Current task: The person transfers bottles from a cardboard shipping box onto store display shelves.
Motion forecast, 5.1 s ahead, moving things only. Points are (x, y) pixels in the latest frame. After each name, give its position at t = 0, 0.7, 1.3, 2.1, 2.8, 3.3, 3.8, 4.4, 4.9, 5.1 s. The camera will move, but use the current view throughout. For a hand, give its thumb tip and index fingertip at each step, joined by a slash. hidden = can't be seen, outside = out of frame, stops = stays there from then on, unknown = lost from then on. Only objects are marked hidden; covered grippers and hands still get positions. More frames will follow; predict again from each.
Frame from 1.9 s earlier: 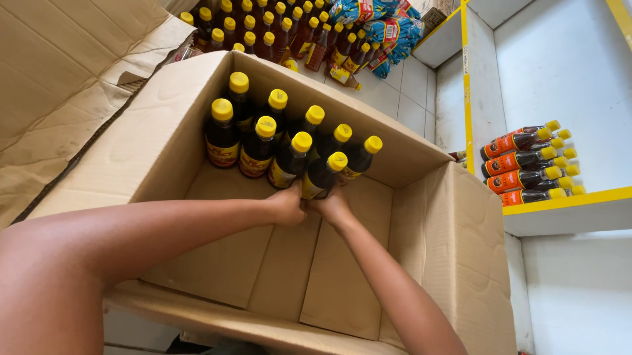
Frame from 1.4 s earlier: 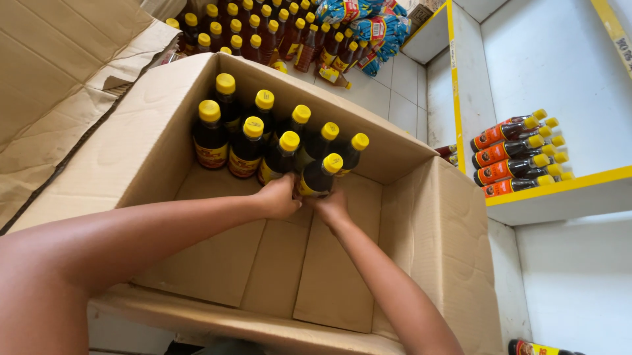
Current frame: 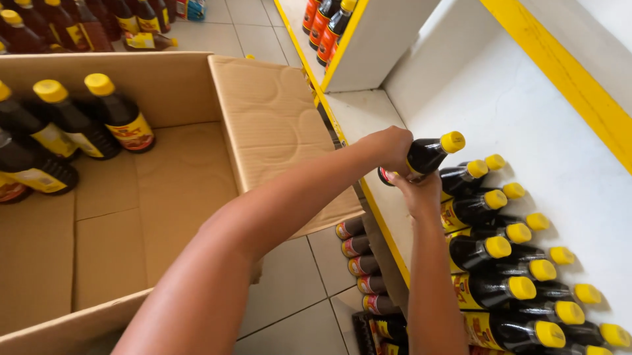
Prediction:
dark sauce bottle with yellow cap: (420, 158) (416, 165) (432, 157) (455, 155) (451, 151) stops
dark sauce bottle with yellow cap: (123, 116) (123, 116) (123, 116) (123, 116) (123, 116) (123, 116) (123, 116) (141, 100) (136, 76) (168, 50)
left hand: (405, 181)/(400, 162) (407, 186)/(404, 163) (414, 175)/(415, 153) (432, 174)/(436, 160) (443, 135)/(430, 122) (192, 113)/(191, 98) (162, 149)/(125, 126) (168, 146)/(129, 119) (172, 133)/(131, 97) (202, 122)/(157, 69)
right hand: (389, 175)/(405, 161) (388, 181)/(407, 175) (395, 179)/(408, 167) (428, 167)/(422, 153) (409, 166)/(417, 152) (278, 156)/(285, 117) (148, 131)/(163, 91) (141, 126)/(153, 113) (148, 105)/(161, 85) (178, 83)/(192, 61)

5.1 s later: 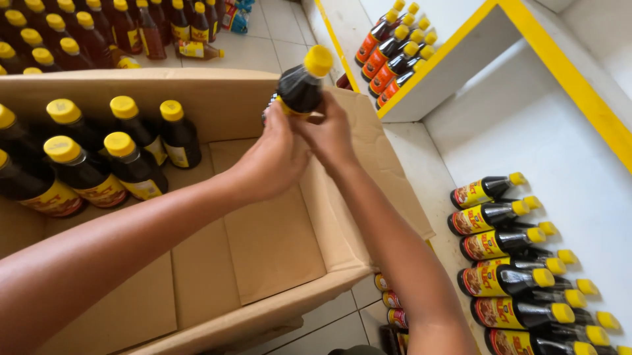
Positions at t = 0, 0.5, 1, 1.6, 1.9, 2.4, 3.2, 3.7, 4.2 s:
dark sauce bottle with yellow cap: (296, 91) (467, 160) (463, 202) (455, 201) (459, 201) (469, 202) (478, 201) (466, 203) (466, 203)
left hand: (305, 152)/(273, 102) (446, 185)/(436, 157) (459, 213)/(441, 190) (453, 212)/(441, 190) (442, 217)/(437, 195) (450, 218)/(446, 198) (456, 220)/(453, 214) (485, 189)/(474, 180) (424, 151)/(418, 138)
right hand: (289, 116)/(300, 97) (438, 174)/(461, 164) (444, 209)/(458, 207) (433, 218)/(448, 219) (430, 220)/(429, 216) (445, 213)/(438, 205) (449, 215)/(445, 207) (433, 212)/(440, 209) (466, 202)/(468, 196)

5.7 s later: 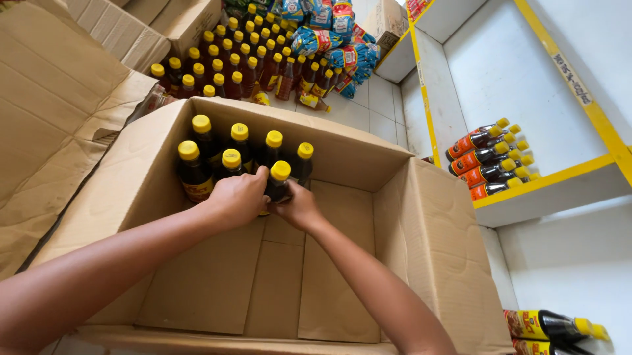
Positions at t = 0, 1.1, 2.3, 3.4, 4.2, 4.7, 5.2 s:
dark sauce bottle with yellow cap: (276, 187) (538, 300) (538, 306) (569, 318) (576, 316) (581, 324) (581, 324)
left hand: (267, 200)/(257, 182) (542, 318)/(549, 281) (523, 316)/(517, 292) (541, 323)/(544, 307) (552, 316)/(550, 310) (614, 325)/(602, 297) (570, 247)/(567, 233)
right hand: (265, 205)/(277, 189) (528, 310)/(535, 301) (503, 320)/(506, 310) (534, 320)/(527, 300) (527, 314)/(523, 301) (554, 318)/(556, 302) (554, 315)/(561, 280)

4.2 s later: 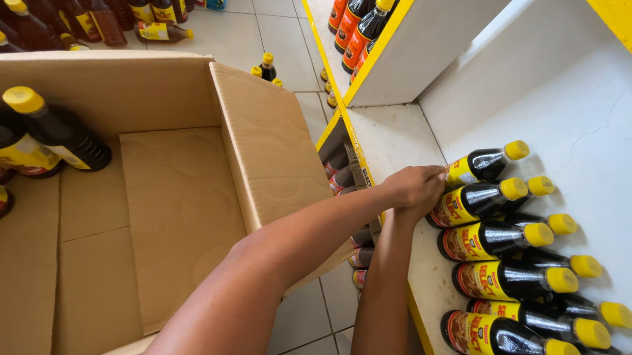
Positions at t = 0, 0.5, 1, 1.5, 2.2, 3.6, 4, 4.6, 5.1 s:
dark sauce bottle with yellow cap: (479, 166) (466, 172) stops
dark sauce bottle with yellow cap: outside outside outside outside outside (432, 284) (453, 284) (454, 279) (456, 277)
left hand: (445, 177)/(447, 171) (498, 164)/(489, 137) (386, 91)/(389, 73) outside outside (475, 296)/(453, 245) (480, 297)/(474, 265) (474, 290)/(474, 262) (447, 299)/(443, 259)
right hand: (444, 180)/(440, 168) (443, 180)/(446, 162) (348, 198)/(356, 145) (38, 219)/(45, 173) outside (387, 286)/(418, 267) (423, 290)/(446, 283) (412, 292)/(467, 296) (393, 282)/(398, 271)

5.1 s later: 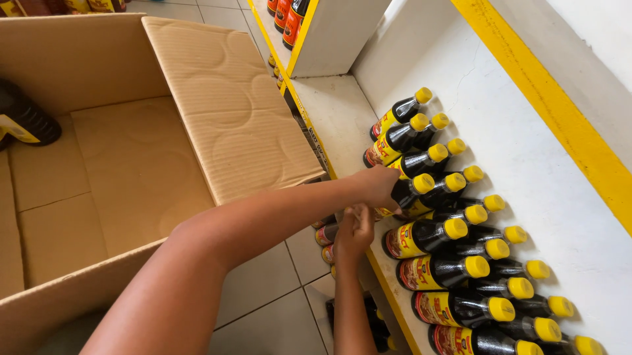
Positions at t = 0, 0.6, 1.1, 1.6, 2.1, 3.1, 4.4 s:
dark sauce bottle with yellow cap: (401, 194) (411, 202) (405, 209) stops
dark sauce bottle with yellow cap: outside outside outside outside outside outside (365, 182)
left hand: (397, 214)/(391, 186) (408, 220)/(404, 195) (418, 206)/(415, 175) outside outside outside (363, 206)/(377, 156)
right hand: (351, 210)/(354, 200) (355, 208)/(365, 198) (363, 193)/(373, 186) (108, 189)/(107, 151) outside outside (336, 201)/(358, 181)

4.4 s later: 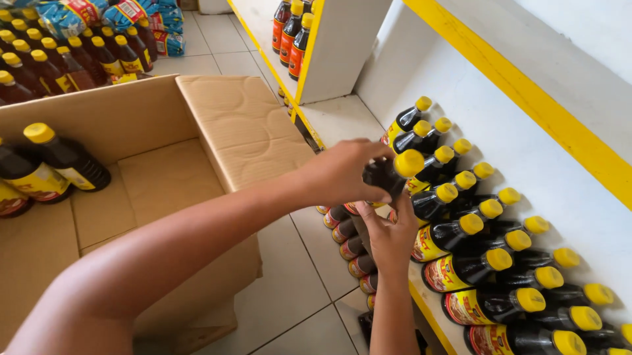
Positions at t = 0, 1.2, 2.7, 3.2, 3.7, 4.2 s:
dark sauce bottle with yellow cap: (383, 179) (407, 183) (395, 181) stops
dark sauce bottle with yellow cap: (71, 160) (71, 160) (71, 160) (71, 160) (71, 160) (89, 150)
left hand: (383, 200)/(391, 156) (404, 202)/(413, 164) (378, 147)/(362, 131) (102, 190)/(96, 190) (118, 193)/(83, 172) (110, 186)/(92, 169)
right hand: (360, 200)/(377, 181) (351, 222)/(387, 207) (350, 220)/(371, 198) (191, 203)/(183, 166) (99, 182)/(108, 145) (86, 169)/(106, 146)

